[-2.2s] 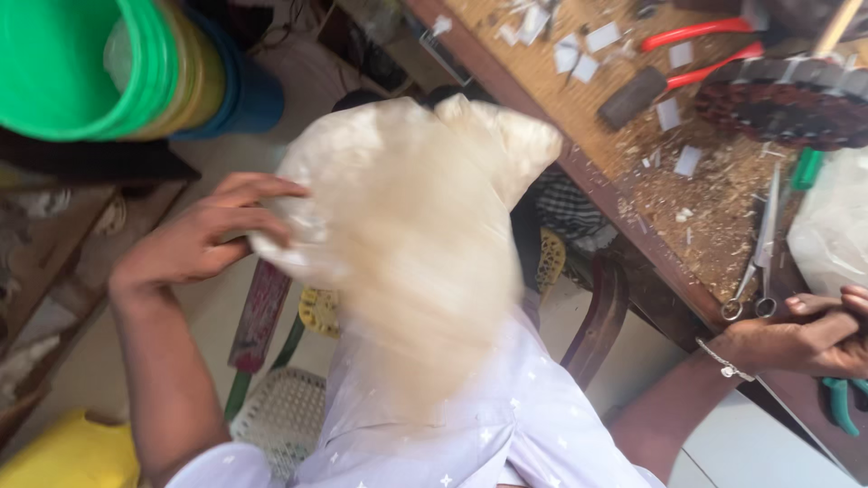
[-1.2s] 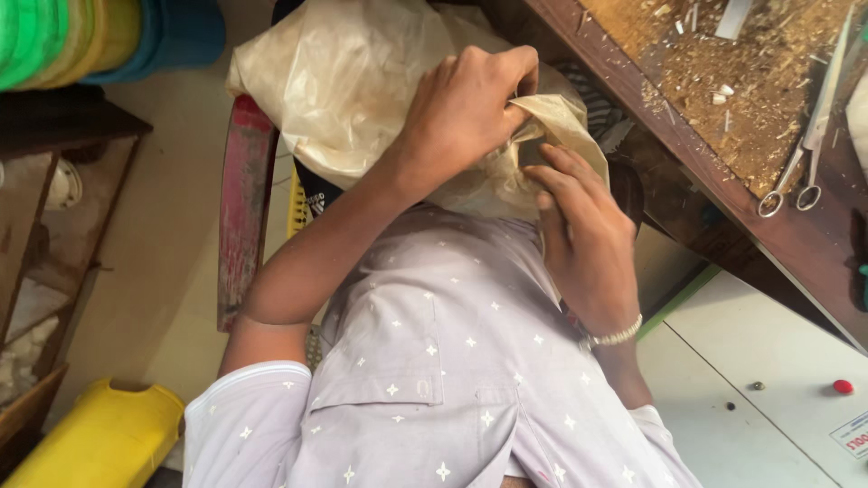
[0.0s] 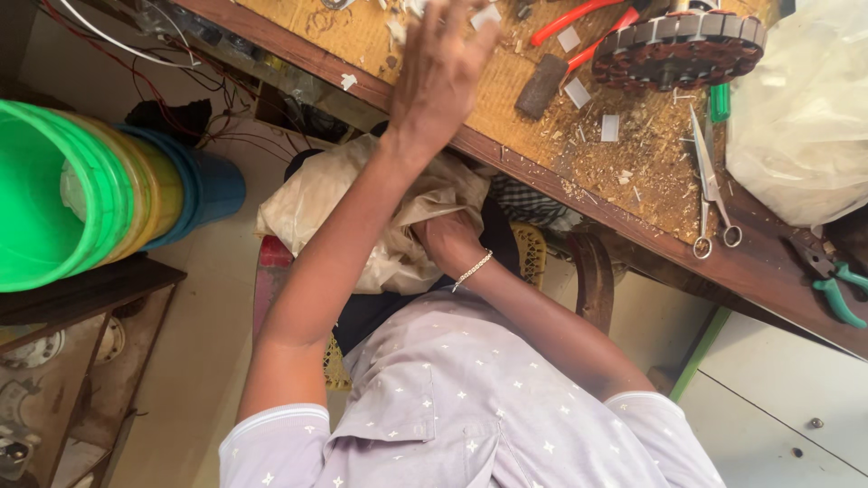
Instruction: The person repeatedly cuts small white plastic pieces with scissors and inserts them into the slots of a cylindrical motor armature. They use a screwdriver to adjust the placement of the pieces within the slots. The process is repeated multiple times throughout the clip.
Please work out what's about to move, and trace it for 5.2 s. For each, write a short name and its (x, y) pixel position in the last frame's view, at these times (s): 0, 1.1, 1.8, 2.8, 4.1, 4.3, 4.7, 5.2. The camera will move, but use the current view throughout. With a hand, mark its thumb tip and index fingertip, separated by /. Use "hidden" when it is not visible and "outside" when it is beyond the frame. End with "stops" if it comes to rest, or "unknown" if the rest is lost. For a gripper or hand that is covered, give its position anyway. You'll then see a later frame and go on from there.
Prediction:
steel scissors: (709, 187) (709, 187) (709, 187) (709, 187) (683, 266) (630, 253) (622, 244) (624, 239)
small white plastic piece: hidden (488, 193) (533, 66) (520, 228) (635, 190) (640, 207) (638, 200) (644, 198)
handful of white plastic pieces: hidden (492, 196) (496, 77) stops
left hand: (465, 43)/(493, 20) (429, 201)/(444, 198) (422, 196)/(437, 196) (522, 224)/(519, 224) (624, 188)/(633, 180) (633, 202)/(639, 195) (635, 187)/(637, 181) (643, 185)/(644, 184)
right hand: (425, 229)/(420, 218) (488, 198)/(475, 179) (530, 78)/(522, 50) (522, 225)/(530, 225) (619, 301)/(626, 266) (591, 325)/(580, 269) (590, 321)/(566, 274) (584, 312)/(570, 270)

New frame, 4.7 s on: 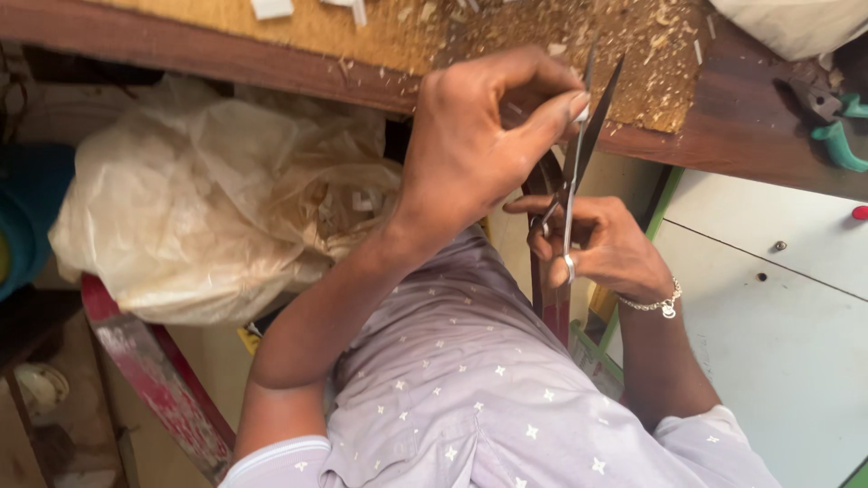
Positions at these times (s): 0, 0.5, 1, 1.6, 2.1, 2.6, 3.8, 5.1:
steel scissors: (571, 179) (572, 170) (633, 155) outside outside (633, 67) stops
small white plastic piece: (582, 114) (591, 108) (586, 77) (538, 72) (568, 58) hidden outside outside
left hand: (574, 94)/(577, 81) (587, 88)/(589, 84) (577, 61)/(586, 43) (538, 93)/(540, 65) (562, 70)/(572, 44) (597, 107)/(576, 93) unknown
right hand: (545, 283)/(512, 210) (537, 273)/(517, 203) (551, 232)/(549, 193) (710, 110)/(717, 73) (728, 33)/(747, 4) (742, 26)/(737, 29) outside outside

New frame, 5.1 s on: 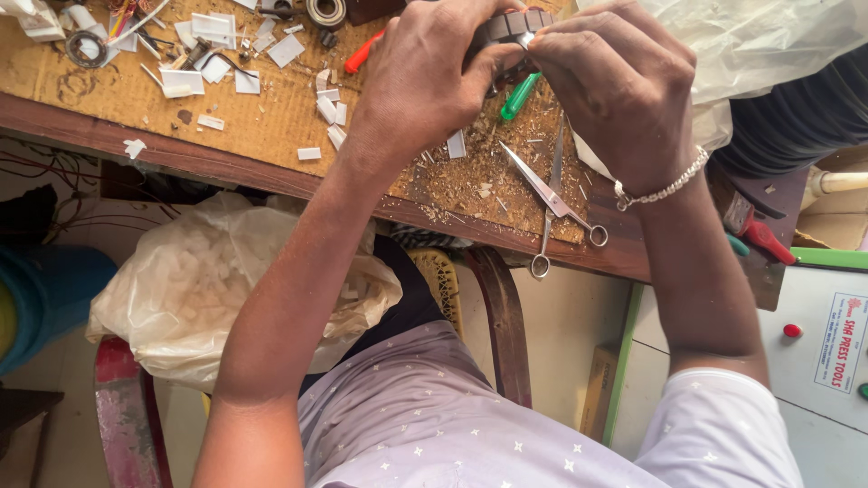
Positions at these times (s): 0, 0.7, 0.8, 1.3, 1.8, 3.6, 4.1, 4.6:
copper-wound motor armature with shaft: (510, 34) (531, 36) (532, 40) (514, 83) (509, 88) (526, 182) stops
small white plastic piece: (526, 39) (533, 73) (534, 77) (539, 99) (531, 106) hidden hidden hidden
round brown motor housing: hidden outside outside outside outside outside outside (484, 31)
left hand: (515, 52)/(510, 10) (530, 51)/(526, 14) (532, 54)/(528, 17) (541, 116)/(534, 34) (528, 117)/(516, 62) (536, 203)/(524, 155) (536, 204)/(528, 159) (539, 207)/(528, 164)
right hand: (546, 57)/(550, 52) (555, 58)/(546, 44) (551, 63)/(548, 49) (544, 103)/(553, 43) (538, 109)/(547, 59) unknown

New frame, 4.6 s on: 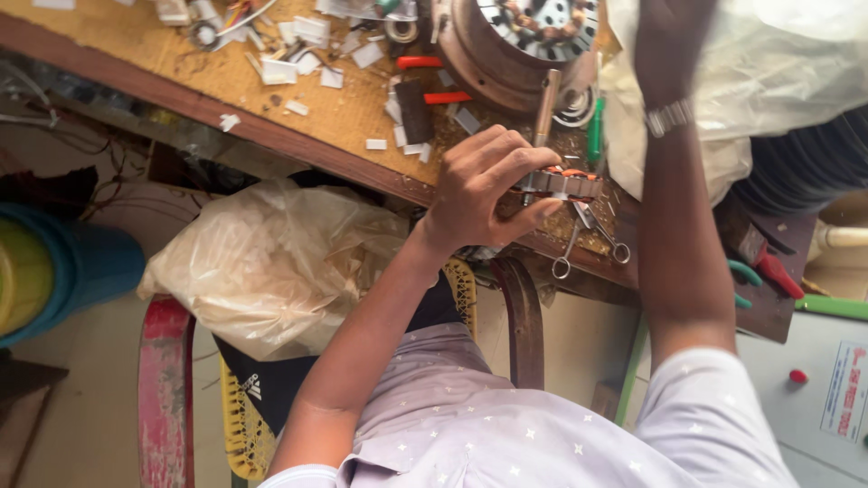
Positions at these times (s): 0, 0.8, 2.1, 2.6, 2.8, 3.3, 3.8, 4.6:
copper-wound motor armature with shaft: (549, 183) (524, 160) (576, 187) (573, 208) (558, 193) (532, 142) (533, 146) (540, 143)
left hand: (560, 196)/(552, 157) (464, 84)/(440, 28) unknown

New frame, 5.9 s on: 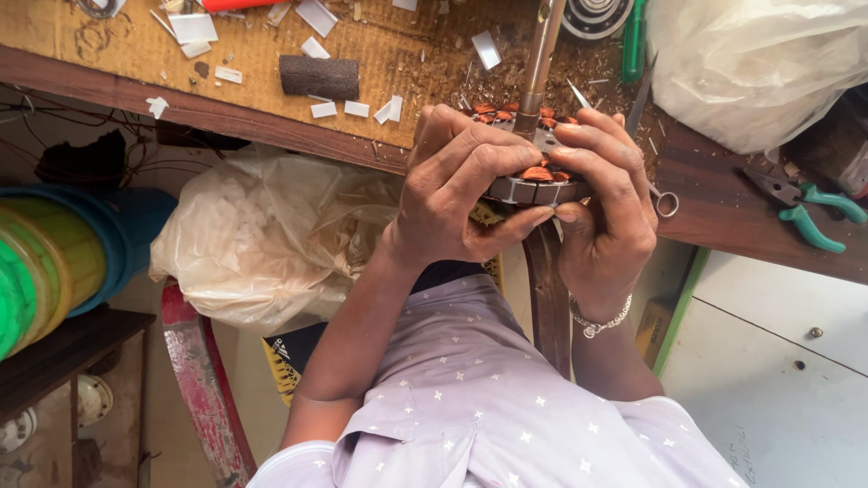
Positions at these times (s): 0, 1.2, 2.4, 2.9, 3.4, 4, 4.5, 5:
copper-wound motor armature with shaft: (526, 165) (528, 123) (548, 80) (545, 60) (561, 70) (563, 81) (574, 74) (587, 81)
green-handled screwdriver: (633, 41) (633, 41) (633, 41) (633, 41) (633, 41) outside (641, 11) (639, 186)
left hand: (555, 205)/(528, 156) (535, 160)/(479, 97) (537, 110)/outside (530, 85)/(555, 9) (565, 83)/(583, 30) (588, 114)/(608, 5) (597, 102)/(596, 36) (601, 108)/(601, 43)
right hand: (552, 210)/(562, 147) (532, 185)/(587, 97) (565, 141)/(593, 94) (595, 118)/(591, 73) (598, 92)/(608, 96) (639, 17)/outside (646, 43)/outside (643, 172)/(618, 142)

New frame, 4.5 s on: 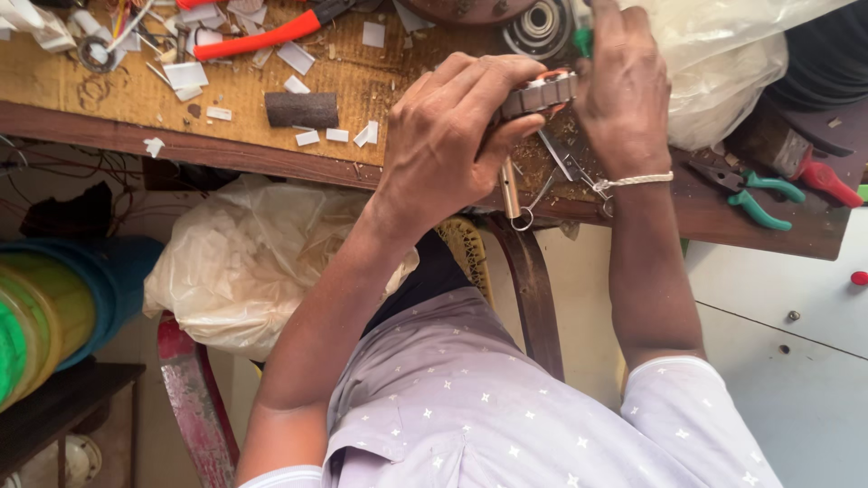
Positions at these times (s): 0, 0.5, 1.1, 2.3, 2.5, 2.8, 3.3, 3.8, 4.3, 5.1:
copper-wound motor armature with shaft: (522, 99) (534, 104) (541, 126) (528, 139) (526, 115) (526, 121) (529, 111) (518, 113) (526, 80) (526, 86)
green-handled screwdriver: (583, 41) (590, 189) (564, 235) (587, 253) (568, 268) (633, 45) stops
small white plastic piece: hidden hidden hidden (556, 138) (540, 98) (545, 108) (549, 94) (546, 99) (665, 3) (566, 98)
left hand: (546, 121)/(536, 67) (550, 126)/(541, 72) (558, 155)/(553, 95) (554, 185)/(545, 122) (552, 150)/(537, 82) (549, 161)/(538, 93) (542, 155)/(537, 33) (544, 157)/(536, 28) (544, 118)/(545, 44) (548, 128)/(547, 44)
right hand: (593, 67)/(606, 0) (592, 177)/(570, 154) (563, 190)/(554, 156) (579, 210)/(572, 174) (577, 226)/(572, 193) outside (569, 91)/(560, 58) (568, 93)/(545, 42) (682, 15)/(670, 4) (570, 87)/(586, 88)

